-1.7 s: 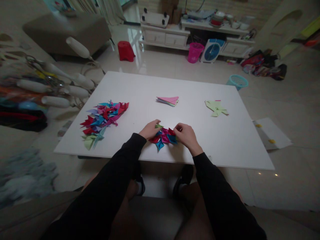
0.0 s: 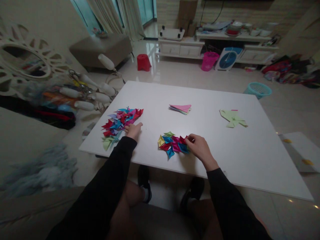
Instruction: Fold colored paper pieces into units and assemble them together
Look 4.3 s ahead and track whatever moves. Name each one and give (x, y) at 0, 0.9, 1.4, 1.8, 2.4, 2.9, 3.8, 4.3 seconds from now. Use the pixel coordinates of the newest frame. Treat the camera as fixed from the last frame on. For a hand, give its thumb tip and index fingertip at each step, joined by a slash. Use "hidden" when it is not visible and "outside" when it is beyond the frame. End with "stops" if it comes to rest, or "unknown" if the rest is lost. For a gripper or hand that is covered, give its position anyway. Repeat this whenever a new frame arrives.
magenta paper crane: (127, 126) (175, 139) (176, 140) (176, 138) (175, 141) (176, 138) (243, 151) (245, 161)
left hand: (142, 125)/(134, 124) (172, 139)/(174, 138) (171, 133)/(170, 132) (176, 135)/(175, 133) (177, 137)/(177, 136) (176, 135)/(176, 134) (170, 135)/(173, 134) (171, 137)/(174, 135)
right hand: (186, 140)/(186, 143) (182, 134)/(181, 132) (181, 136)/(181, 138) (180, 133)/(180, 135) (180, 134)/(178, 134) (180, 135)/(181, 135) (247, 153)/(248, 154) (251, 163)/(253, 164)

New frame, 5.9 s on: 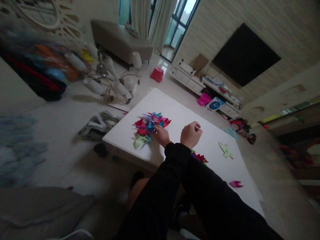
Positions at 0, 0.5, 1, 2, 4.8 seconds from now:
blue folded paper piece: (151, 128) (167, 130) (183, 132) (214, 159) (200, 163)

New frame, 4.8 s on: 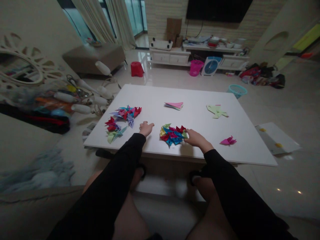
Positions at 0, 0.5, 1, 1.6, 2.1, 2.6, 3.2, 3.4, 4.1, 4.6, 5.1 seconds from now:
lavender paper crane: (130, 120) (130, 120) (137, 120) (174, 129) (173, 130) (174, 129) (173, 130) (174, 129) (174, 128) (175, 124) (214, 128)
right hand: (184, 140)/(184, 133) (185, 138)/(184, 133) (184, 138)/(184, 134) (176, 130)/(175, 129) (174, 129)/(175, 132) (176, 128)/(174, 127) (174, 129)/(176, 127) (177, 128)/(176, 127) (175, 127)/(176, 129) (178, 127)/(179, 128) (217, 129)/(217, 130)

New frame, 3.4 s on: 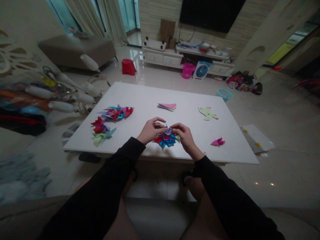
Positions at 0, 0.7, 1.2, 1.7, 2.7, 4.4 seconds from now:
lavender paper crane: (169, 131) (168, 130) (170, 126) (206, 130) (216, 141) (216, 141)
left hand: (169, 130)/(166, 123) (167, 127)/(169, 126) (164, 124)/(164, 121) (164, 125)/(165, 124) (156, 129)/(158, 127) unknown
right hand: (172, 130)/(171, 129) (170, 129)/(170, 131) (172, 129)/(173, 130) (209, 131)/(209, 132) (188, 129)/(186, 124) (163, 136)/(161, 136)

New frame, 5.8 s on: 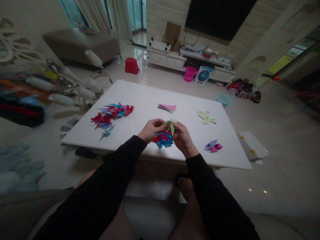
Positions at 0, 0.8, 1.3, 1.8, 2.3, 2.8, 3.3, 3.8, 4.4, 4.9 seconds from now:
light green paper crane: (171, 126) (172, 121) (169, 125) (168, 125) (166, 124) (167, 127) (180, 129) (225, 150) (220, 152) (220, 152)
left hand: (168, 126)/(166, 127) (171, 124)/(166, 124) (168, 126)/(166, 121) (170, 126)/(166, 123) (169, 126)/(165, 123) (169, 127)/(166, 123) (169, 130)/(167, 122) (170, 126)/(169, 121) (164, 124)/(165, 121) (134, 120)/(134, 118)
right hand: (172, 122)/(172, 124) (171, 122)/(174, 121) (173, 122)/(175, 124) (170, 124)/(172, 123) (168, 125)/(170, 123) (170, 124)/(172, 123) (186, 125)/(187, 126) (229, 148)/(230, 150) (222, 138)/(224, 137) (156, 133)/(155, 131)

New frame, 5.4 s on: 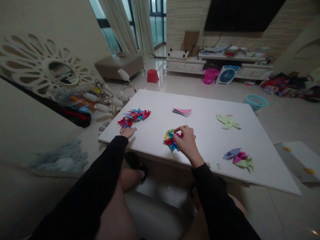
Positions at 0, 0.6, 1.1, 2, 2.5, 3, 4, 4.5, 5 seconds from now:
pale teal paper crane: (123, 131) (170, 132) (169, 131) (177, 133) (233, 136) (249, 152) (235, 151) stops
red paper crane: (146, 114) (146, 114) (146, 114) (146, 114) (146, 114) (146, 114) (146, 114) (146, 114) (159, 117)
left hand: (139, 129)/(133, 130) (167, 130)/(169, 131) (166, 132)/(168, 132) (177, 141)/(177, 134) (179, 140)/(178, 135) (178, 138)/(179, 136) (170, 133)/(170, 136) (161, 121)/(163, 122) (151, 117)/(153, 113)
right hand: (174, 135)/(174, 134) (180, 135)/(176, 134) (174, 132)/(175, 133) (182, 139)/(180, 140) (238, 140)/(236, 141) (256, 154)/(255, 156) (191, 128)/(190, 128) (146, 117)/(146, 116) (157, 120)/(158, 121)

